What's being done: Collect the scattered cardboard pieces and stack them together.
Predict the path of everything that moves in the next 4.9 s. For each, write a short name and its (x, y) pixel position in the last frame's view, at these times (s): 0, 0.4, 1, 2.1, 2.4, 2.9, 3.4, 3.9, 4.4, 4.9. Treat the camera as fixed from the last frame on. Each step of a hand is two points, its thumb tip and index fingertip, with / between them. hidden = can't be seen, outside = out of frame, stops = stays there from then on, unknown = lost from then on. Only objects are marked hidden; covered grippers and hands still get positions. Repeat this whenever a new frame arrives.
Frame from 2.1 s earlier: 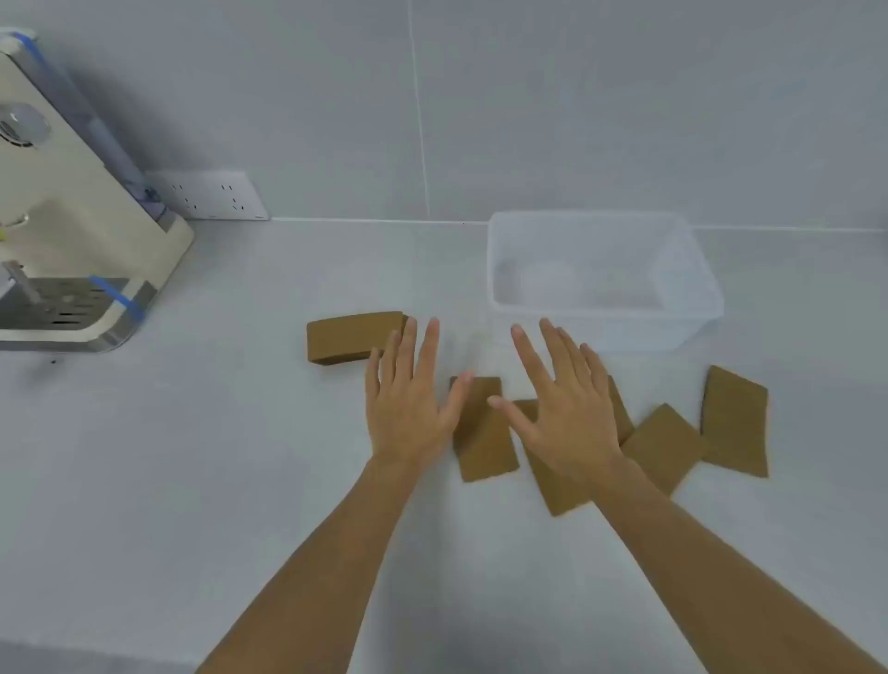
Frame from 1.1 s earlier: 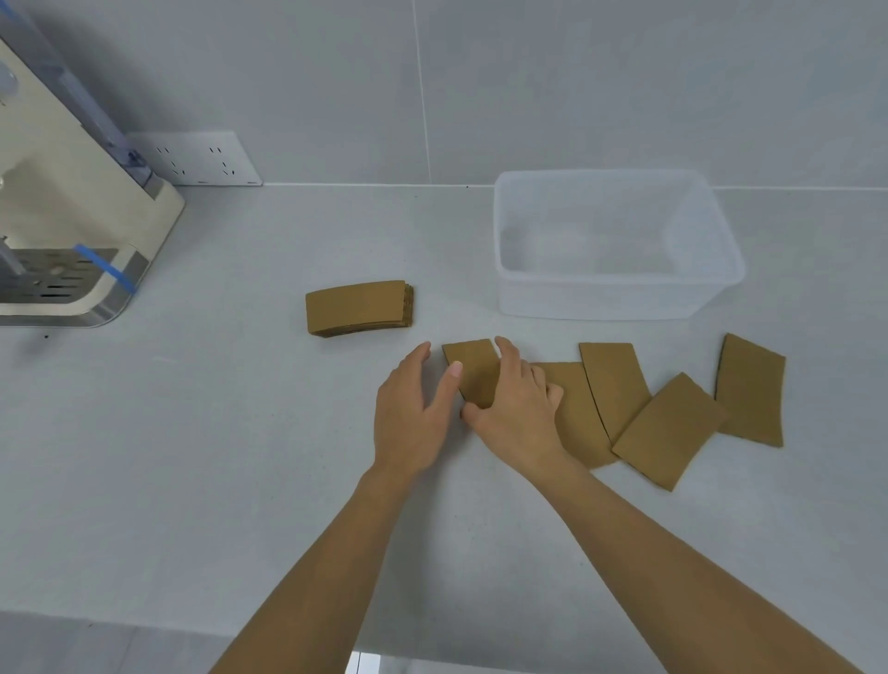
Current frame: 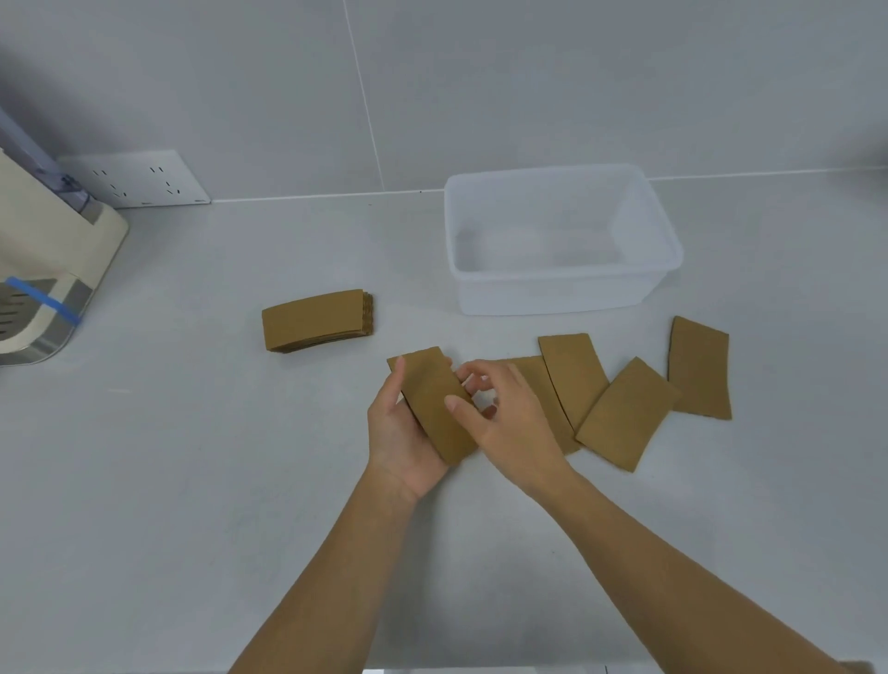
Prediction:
brown cardboard piece: (436, 404) (423, 408) (404, 417) hidden hidden hidden hidden hidden hidden hidden
brown cardboard piece: (544, 400) (516, 391) (494, 401) (553, 409) (603, 444) (588, 446) (599, 439) (619, 435) hidden hidden
brown cardboard piece: (627, 414) (627, 414) (627, 414) (627, 414) (627, 414) (629, 396) (615, 392) (587, 355) (510, 392) (491, 424)
left hand: (409, 355)/(461, 362) (387, 362)/(438, 360) (363, 376)/(414, 369) (506, 374)/(545, 379) (526, 366)/(564, 374) (510, 368)/(526, 366) (509, 361)/(527, 360) (498, 345)/(540, 352) (498, 354)/(537, 354) (479, 368)/(502, 370)
right hand: (447, 397)/(456, 371) (480, 420)/(501, 383) (476, 418)/(513, 373) (486, 413)/(504, 380) (549, 377)/(572, 366) (588, 402)/(646, 380) (604, 416)/(653, 368) (578, 383)/(604, 339) (506, 428)/(515, 373) (537, 374)/(553, 360)

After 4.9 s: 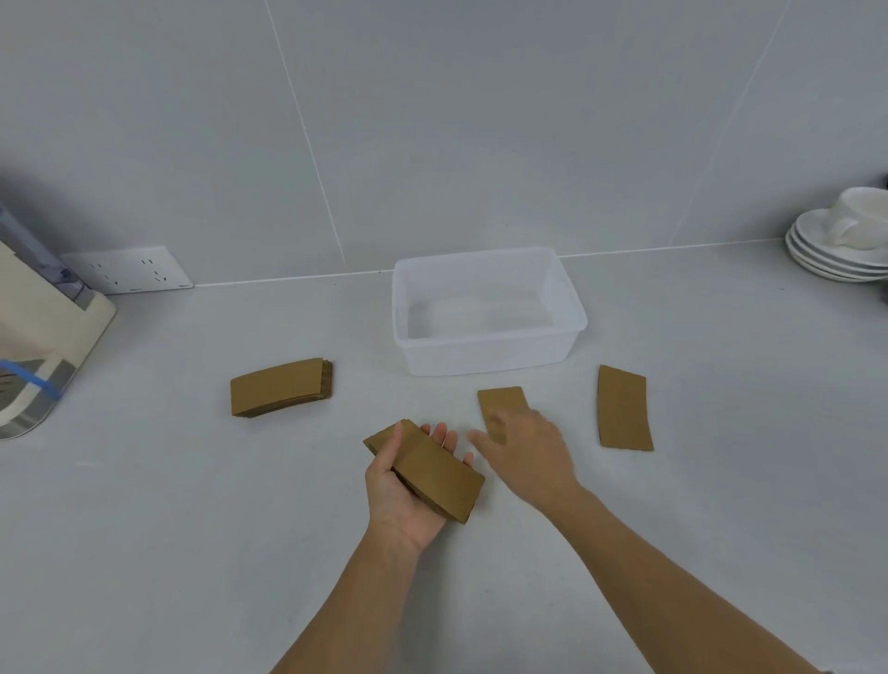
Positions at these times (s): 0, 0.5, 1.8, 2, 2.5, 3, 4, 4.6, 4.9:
brown cardboard piece: (505, 414) (504, 425) (380, 472) (389, 477) (434, 448) (508, 426) hidden hidden hidden
brown cardboard piece: (624, 409) (624, 409) (624, 409) (624, 409) (622, 404) (620, 399) (464, 414) (473, 447) (494, 458)
left hand: (414, 420)/(439, 422) (385, 424)/(420, 424) (363, 440)/(402, 431) (383, 441)/(412, 434) (424, 404)/(444, 401) (498, 383)/(516, 386) (447, 389)/(468, 386) (485, 430)/(486, 412) (518, 448)/(524, 432)
right hand: (467, 424)/(485, 412) (484, 450)/(519, 413) (386, 507)/(389, 462) (395, 512)/(397, 469) (568, 378)/(598, 362) (588, 416)/(632, 397) (470, 446)/(458, 404) (488, 396)/(481, 386) (482, 419)/(460, 396)

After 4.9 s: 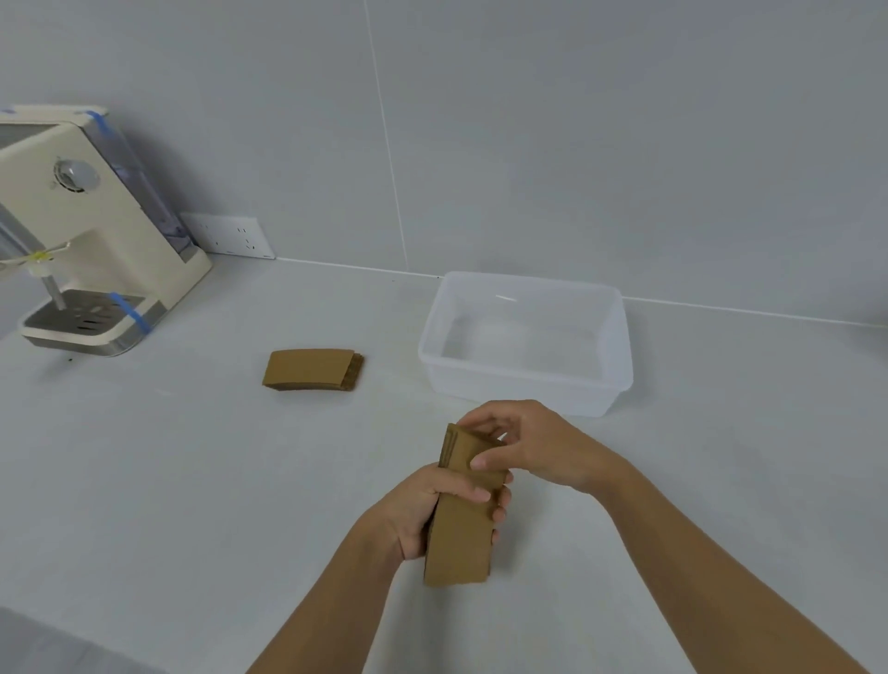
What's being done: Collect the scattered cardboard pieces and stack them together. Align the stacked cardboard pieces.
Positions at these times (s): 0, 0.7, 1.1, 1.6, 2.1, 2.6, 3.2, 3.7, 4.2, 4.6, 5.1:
brown cardboard piece: (465, 507) (490, 426) (483, 427) (460, 433) (348, 407) (242, 311) (265, 334) (281, 349) hidden hidden hidden
stack of brown cardboard pieces: (314, 370) (314, 370) (314, 370) (314, 370) (314, 370) (314, 370) (314, 370) (314, 370) (303, 370) (301, 358) (287, 375)
left hand: (496, 504)/(513, 488) (446, 430)/(462, 418) (440, 444)/(444, 421) (417, 450)/(426, 424) (318, 421)/(328, 403) (240, 328)/(243, 311) (263, 352)/(267, 338) (275, 357)/(279, 358) (301, 374)/(294, 366) (297, 373)/(276, 339) (282, 386)/(268, 355)
right hand: (468, 461)/(454, 429) (515, 399)/(522, 376) (514, 402)/(532, 381) (493, 409)/(501, 393) (403, 392)/(403, 383) (322, 314)/(325, 309) (331, 340)/(341, 338) (333, 352)/(359, 353) (312, 365)/(327, 365) (320, 364)/(333, 343) (303, 391)/(319, 352)

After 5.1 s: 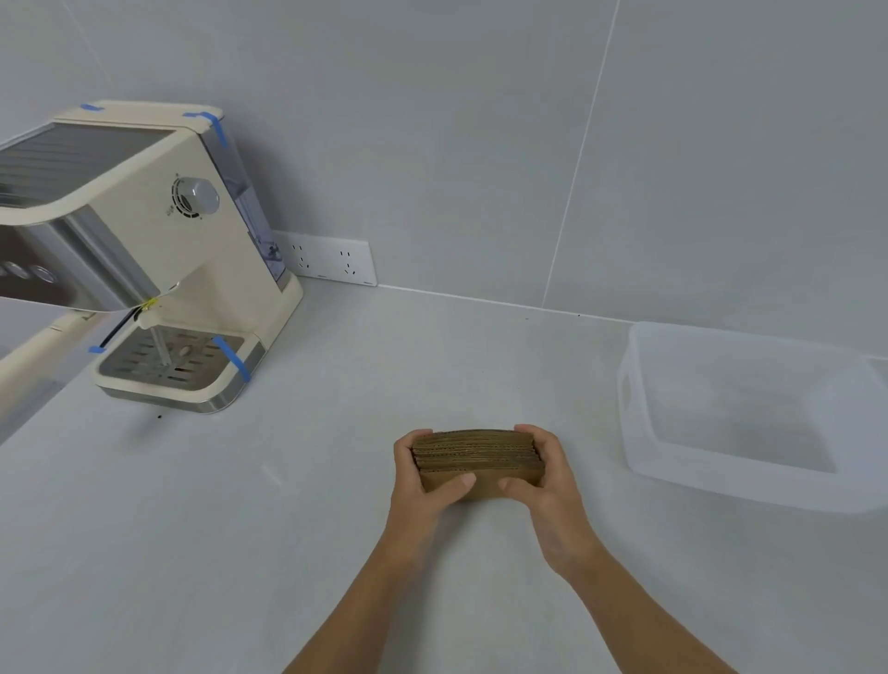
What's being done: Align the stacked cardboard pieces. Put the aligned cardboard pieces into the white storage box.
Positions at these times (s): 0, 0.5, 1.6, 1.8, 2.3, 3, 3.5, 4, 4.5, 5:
stack of brown cardboard pieces: (477, 463) (474, 465) (470, 469) (470, 470) (467, 471) (471, 469) (471, 476) (498, 446) (682, 370) (780, 367)
left hand: (475, 477)/(440, 431) (428, 427)/(444, 442) (429, 441)/(440, 431) (450, 447)/(442, 429) (446, 507)/(427, 437) (433, 499)/(428, 455) (428, 500)/(426, 454) (455, 471)/(445, 426) (613, 377)/(609, 336) (728, 358)/(726, 350)
right hand: (498, 483)/(508, 429) (503, 431)/(502, 439) (505, 440)/(502, 437) (506, 438)/(497, 438) (507, 438)/(497, 443) (508, 500)/(514, 440) (509, 496)/(511, 460) (544, 455)/(546, 424) (739, 385)/(752, 355) (840, 374)/(831, 369)

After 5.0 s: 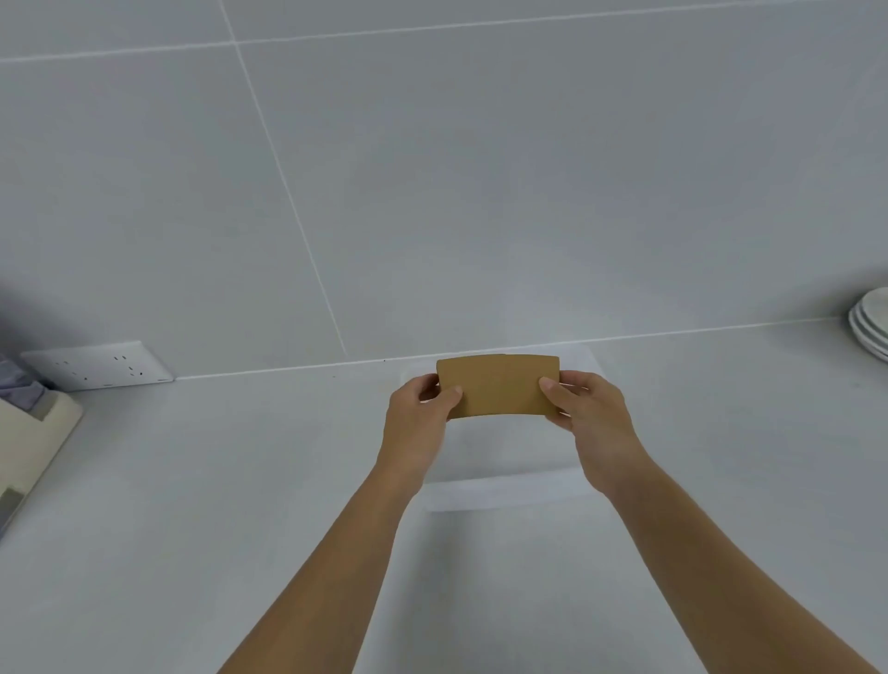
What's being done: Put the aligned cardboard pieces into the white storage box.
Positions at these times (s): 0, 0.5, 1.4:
stack of brown cardboard pieces: (498, 385) (500, 403) (496, 402)
left hand: (456, 388)/(460, 379) (468, 398)/(459, 405) (464, 402)/(457, 403)
right hand: (542, 379)/(547, 373) (532, 392)/(541, 397) (528, 392)/(534, 407)

